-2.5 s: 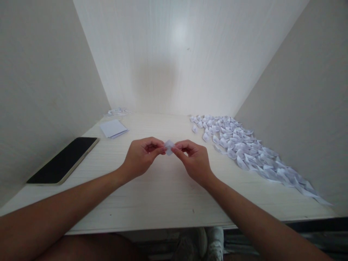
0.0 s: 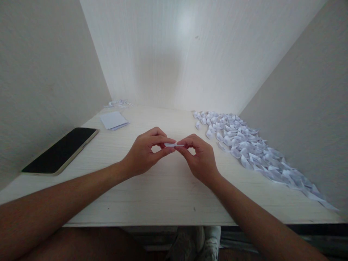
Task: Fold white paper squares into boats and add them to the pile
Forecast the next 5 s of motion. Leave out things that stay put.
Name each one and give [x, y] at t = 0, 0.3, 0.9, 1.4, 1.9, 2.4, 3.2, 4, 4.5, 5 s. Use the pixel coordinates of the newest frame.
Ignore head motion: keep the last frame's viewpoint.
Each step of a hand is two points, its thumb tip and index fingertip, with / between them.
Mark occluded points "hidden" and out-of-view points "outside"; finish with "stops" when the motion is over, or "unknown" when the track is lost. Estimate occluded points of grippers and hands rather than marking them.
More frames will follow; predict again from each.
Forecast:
small folded white paper boat: [173, 146] [173, 144] [175, 148] [172, 152] [174, 149] [175, 143] [173, 143] [173, 152] stops
left hand: [175, 148]/[177, 142] [174, 146]/[174, 143] [172, 149]/[175, 144] [174, 149]/[171, 152] [173, 149]/[175, 144] [170, 140]/[173, 137] [169, 143]/[170, 137] [169, 153]/[171, 146] [171, 155]/[171, 148] [172, 152]/[174, 147]
right hand: [175, 145]/[177, 148] [174, 145]/[178, 148] [177, 145]/[178, 147] [172, 148]/[173, 150] [178, 145]/[180, 148] [178, 145]/[176, 141] [179, 142]/[180, 139] [176, 155]/[175, 150] [175, 156]/[176, 151] [175, 152]/[173, 149]

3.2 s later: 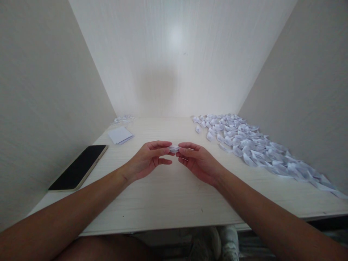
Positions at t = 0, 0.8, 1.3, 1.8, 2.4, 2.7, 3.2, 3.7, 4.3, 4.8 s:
small folded white paper boat: [174, 149] [175, 157] [176, 159] [176, 158] [175, 158] [175, 159] [174, 159] [172, 156] [163, 152] [170, 153]
left hand: [170, 150]/[171, 145] [171, 159]/[173, 153] [173, 160]/[174, 154] [174, 158]/[176, 153] [178, 157]/[176, 154] [177, 156]/[175, 158] [174, 156]/[173, 158] [172, 153]/[173, 156] [160, 153]/[166, 145] [170, 149]/[168, 150]
right hand: [179, 148]/[180, 145] [178, 160]/[176, 155] [177, 161]/[177, 157] [176, 157]/[175, 155] [174, 158]/[175, 154] [172, 158]/[174, 155] [174, 158]/[173, 159] [173, 154]/[172, 155] [167, 153]/[166, 157] [176, 149]/[171, 147]

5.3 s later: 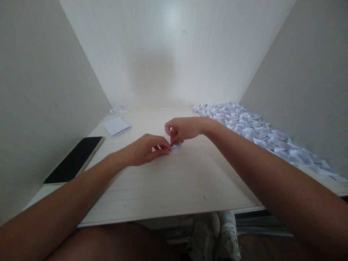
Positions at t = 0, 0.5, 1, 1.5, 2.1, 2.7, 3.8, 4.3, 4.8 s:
small folded white paper boat: [175, 148] [172, 140] [172, 140] [173, 143] [173, 142] [172, 143] [204, 127] hidden hidden
left hand: [168, 151]/[171, 152] [169, 142]/[169, 144] [169, 143]/[169, 146] [169, 145]/[167, 148] [172, 145]/[171, 141] [171, 144]/[171, 144] [169, 143]/[171, 140] [169, 147]/[170, 150] [171, 147]/[173, 149]
right hand: [174, 145]/[172, 137] [174, 146]/[172, 144] [175, 142]/[175, 143] [175, 146]/[178, 147] [176, 144]/[176, 147] [174, 144]/[176, 144] [204, 129]/[205, 129] [176, 130]/[177, 130] [105, 132]/[116, 119]

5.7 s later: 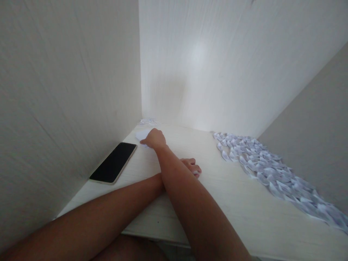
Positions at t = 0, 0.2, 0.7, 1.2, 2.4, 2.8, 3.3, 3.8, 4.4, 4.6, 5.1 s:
white paper square: [142, 137] [144, 137] [143, 136] [144, 136] [155, 127] [225, 154] [220, 175] [211, 172] [214, 167] [215, 171] [215, 172]
left hand: [195, 173]/[196, 175] [196, 174]/[197, 173] [195, 173]/[196, 174] [196, 174]/[197, 173] [197, 170]/[198, 168] [203, 166]/[200, 149] [211, 171]/[213, 172] [209, 176]/[201, 148] [210, 173]/[210, 172] [214, 178]/[212, 173] [216, 171]/[208, 160]
right hand: [140, 143]/[149, 135] [143, 141]/[151, 134] [144, 147]/[150, 137] [149, 144]/[149, 140] [163, 131]/[163, 128] [228, 159]/[232, 160] [230, 172]/[223, 171] [218, 174]/[219, 172] [224, 183]/[223, 174] [220, 177]/[217, 179] [221, 176]/[223, 173]

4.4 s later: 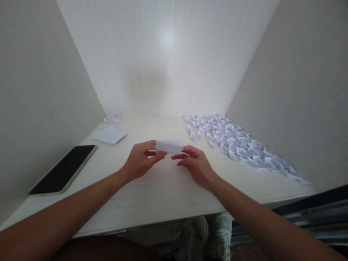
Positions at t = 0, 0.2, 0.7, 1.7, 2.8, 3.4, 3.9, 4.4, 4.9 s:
white paper square: [169, 147] [170, 150] [170, 152] [171, 155] [171, 156] [172, 155] [172, 156] [172, 160] [172, 166]
left hand: [166, 153]/[168, 152] [169, 157]/[170, 153] [169, 150]/[166, 142] [169, 151]/[166, 146] [169, 151]/[165, 146] [168, 152]/[165, 146] [169, 152]/[165, 148] [170, 155]/[166, 152] [170, 160]/[168, 158]
right hand: [179, 159]/[179, 151] [174, 155]/[174, 158] [175, 153]/[180, 151] [177, 152]/[179, 149] [177, 152]/[180, 149] [178, 152]/[180, 148] [178, 152]/[180, 148] [176, 154]/[175, 154] [171, 160]/[170, 165]

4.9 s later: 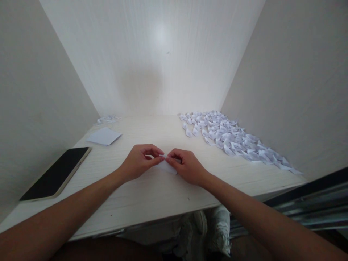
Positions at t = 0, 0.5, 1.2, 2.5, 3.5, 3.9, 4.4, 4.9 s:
white paper square: [167, 164] [168, 157] [168, 155] [162, 160] [162, 148] [164, 145] [166, 146] [164, 150]
left hand: [165, 158]/[163, 156] [166, 155]/[163, 150] [163, 154]/[163, 148] [169, 170]/[169, 155] [168, 163]/[163, 151] [167, 162]/[164, 146] [165, 157]/[160, 167] [164, 153]/[155, 168]
right hand: [167, 158]/[166, 163] [169, 150]/[168, 158] [170, 149]/[170, 156] [165, 155]/[165, 162] [167, 141]/[167, 149] [169, 138]/[169, 146] [169, 140]/[171, 147] [167, 143]/[169, 151]

